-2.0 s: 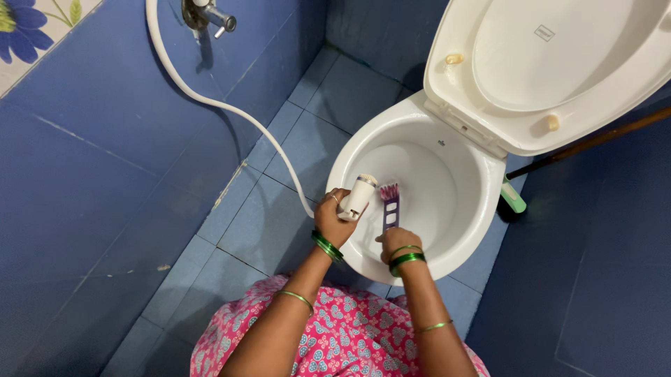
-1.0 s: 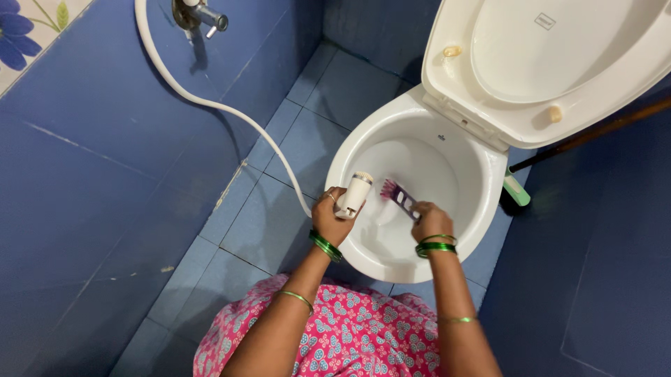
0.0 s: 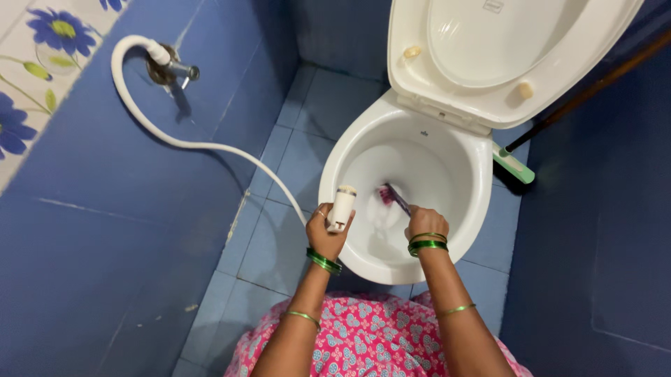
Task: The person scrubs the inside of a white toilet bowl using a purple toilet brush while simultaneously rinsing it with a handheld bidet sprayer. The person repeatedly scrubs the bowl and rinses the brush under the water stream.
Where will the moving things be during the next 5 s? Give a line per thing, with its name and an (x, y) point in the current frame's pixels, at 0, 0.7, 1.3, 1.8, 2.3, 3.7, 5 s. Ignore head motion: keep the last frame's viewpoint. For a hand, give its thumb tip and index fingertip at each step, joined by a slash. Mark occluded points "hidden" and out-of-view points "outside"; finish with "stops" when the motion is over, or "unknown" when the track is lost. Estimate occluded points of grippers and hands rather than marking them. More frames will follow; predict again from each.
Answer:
right hand: (418, 224)/(409, 208) (422, 223)/(410, 211) (419, 224)/(406, 212) (415, 228)/(402, 218) (404, 226)/(394, 224) (401, 216)/(402, 212) (434, 212)/(437, 216)

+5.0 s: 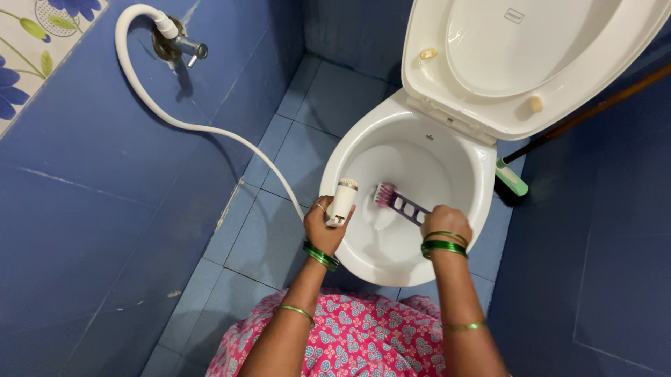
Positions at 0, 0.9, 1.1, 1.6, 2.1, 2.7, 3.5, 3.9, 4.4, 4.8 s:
purple toilet brush: (406, 207) (399, 207) (400, 213) (403, 212) (397, 205) (397, 207) (397, 210) (402, 211) (383, 236) (374, 235)
white bidet sprayer with hose: (342, 202) (342, 202) (342, 203) (343, 204) (344, 202) (343, 203) (341, 202) (342, 203) (323, 194) (319, 190)
left hand: (353, 206)/(338, 202) (353, 206)/(339, 203) (353, 206)/(339, 204) (352, 207)/(338, 204) (353, 206)/(339, 203) (354, 206)/(340, 202) (351, 205)/(336, 202) (352, 208)/(338, 203) (336, 198)/(322, 194) (333, 193)/(321, 192)
right hand: (433, 215)/(435, 219) (416, 238)/(419, 228) (423, 240)/(425, 234) (432, 234)/(430, 221) (429, 223)/(427, 221) (414, 223)/(408, 221) (409, 231)/(402, 218) (414, 231)/(412, 227) (434, 291)/(411, 267) (395, 275)/(393, 266)

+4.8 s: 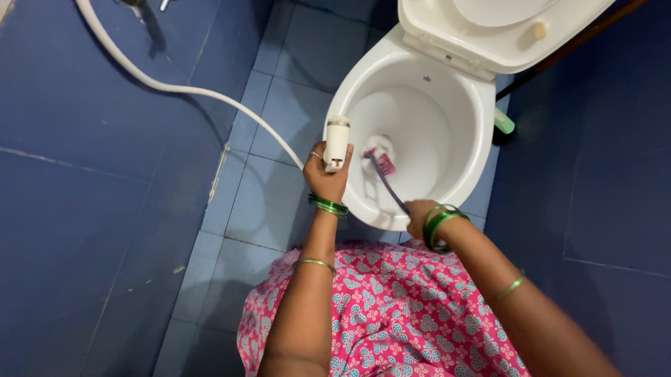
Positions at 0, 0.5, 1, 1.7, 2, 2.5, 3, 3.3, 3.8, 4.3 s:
purple toilet brush: (389, 186) (389, 191) (390, 175) (410, 192) (436, 157) (448, 158) (401, 174) (419, 174) (449, 160) (436, 155)
white bidet sprayer with hose: (335, 145) (337, 147) (340, 148) (347, 149) (350, 148) (349, 149) (349, 150) (349, 151) (367, 154) (418, 160)
left hand: (351, 146)/(338, 146) (351, 149)/(338, 153) (356, 150)/(341, 149) (360, 153)/(346, 151) (363, 152)/(348, 150) (362, 154)/(347, 151) (362, 155)/(348, 153) (363, 155)/(348, 153) (374, 164)/(360, 157) (431, 174)/(408, 152)
right hand: (414, 224)/(410, 215) (414, 245)/(412, 237) (397, 211)/(397, 190) (463, 235)/(438, 212) (484, 201)/(481, 183) (507, 186)/(511, 186) (434, 189)/(432, 189) (461, 178)/(457, 173) (497, 170)/(502, 171) (447, 149)/(449, 151)

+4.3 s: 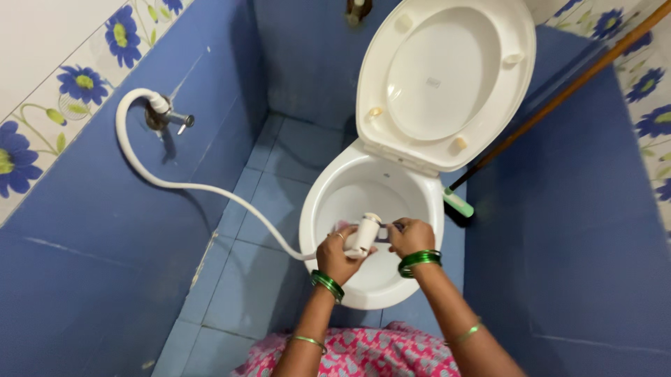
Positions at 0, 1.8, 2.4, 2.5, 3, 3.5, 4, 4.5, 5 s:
purple toilet brush: (382, 231) hidden (363, 180) (369, 176) (380, 245) (373, 277) (375, 281) (391, 305) (384, 308)
white bidet sprayer with hose: (364, 236) (357, 196) (372, 206) (370, 208) (315, 216) (318, 236) (313, 251) (315, 255) (316, 258)
left hand: (375, 247)/(356, 229) (362, 207)/(350, 196) (371, 217)/(362, 204) (368, 218)/(356, 207) (329, 228)/(312, 225) (329, 250)/(311, 246) (325, 265)/(308, 260) (326, 268)/(309, 265) (326, 271)/(309, 264)

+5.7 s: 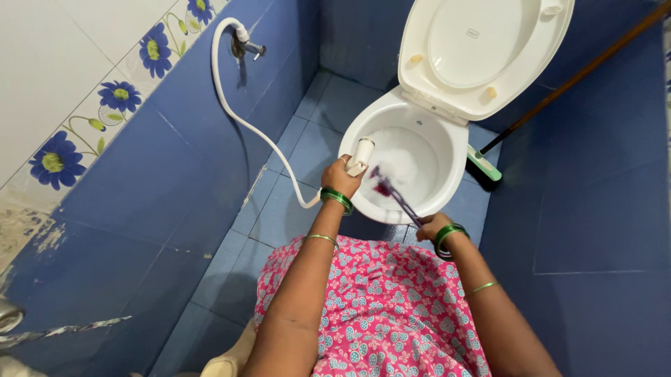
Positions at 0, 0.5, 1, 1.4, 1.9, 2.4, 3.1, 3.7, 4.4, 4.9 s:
purple toilet brush: (399, 199) (401, 194) (417, 196) (408, 209) (407, 207) (407, 203) (411, 185) (385, 182) (380, 181) (378, 189)
white bidet sprayer with hose: (360, 157) (360, 158) (359, 159) (359, 159) (359, 162) (361, 161) (359, 163) (348, 174) (352, 168) (344, 174)
left hand: (367, 167)/(353, 162) (368, 168)/(354, 164) (367, 169)/(353, 164) (367, 169)/(353, 166) (367, 170)/(353, 166) (367, 170)/(354, 165) (365, 172)/(352, 167) (357, 175)/(346, 174) (353, 176)/(347, 167) (353, 178)/(345, 174)
right hand: (422, 237)/(422, 223) (425, 233)/(425, 228) (451, 239)/(434, 215) (447, 237)/(429, 217) (444, 238)/(428, 215) (447, 235)/(431, 212) (435, 230)/(431, 204) (398, 216)/(395, 205) (387, 218)/(389, 196) (387, 222)/(387, 199)

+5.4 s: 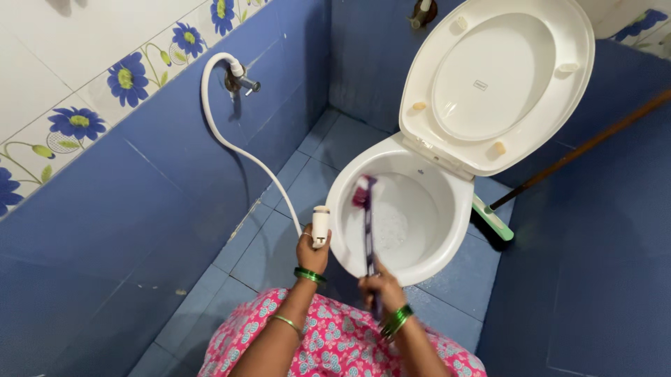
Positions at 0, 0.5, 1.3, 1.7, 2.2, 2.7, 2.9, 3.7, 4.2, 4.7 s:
purple toilet brush: (369, 236) (384, 223) (377, 222) (377, 223) (426, 226) (446, 220) (459, 217) (383, 225) (401, 216) (379, 226)
white bidet sprayer with hose: (320, 226) (327, 230) (329, 227) (331, 226) (346, 209) (381, 206) (388, 199) (332, 225) (331, 225) (325, 219)
left hand: (330, 231)/(321, 226) (335, 234)/(326, 228) (335, 233)/(325, 226) (338, 232)/(326, 228) (346, 217)/(335, 212) (372, 216)/(369, 209) (379, 210)/(375, 204) (339, 230)/(327, 225) (340, 229)/(327, 226) (334, 223)/(321, 222)
right hand: (367, 281)/(372, 249) (373, 269)/(383, 242) (374, 270)/(382, 240) (380, 272)/(386, 243) (433, 264)/(428, 234) (454, 258)/(446, 239) (475, 260)/(465, 243) (373, 265)/(387, 241) (384, 261)/(400, 241) (378, 277)/(386, 246)

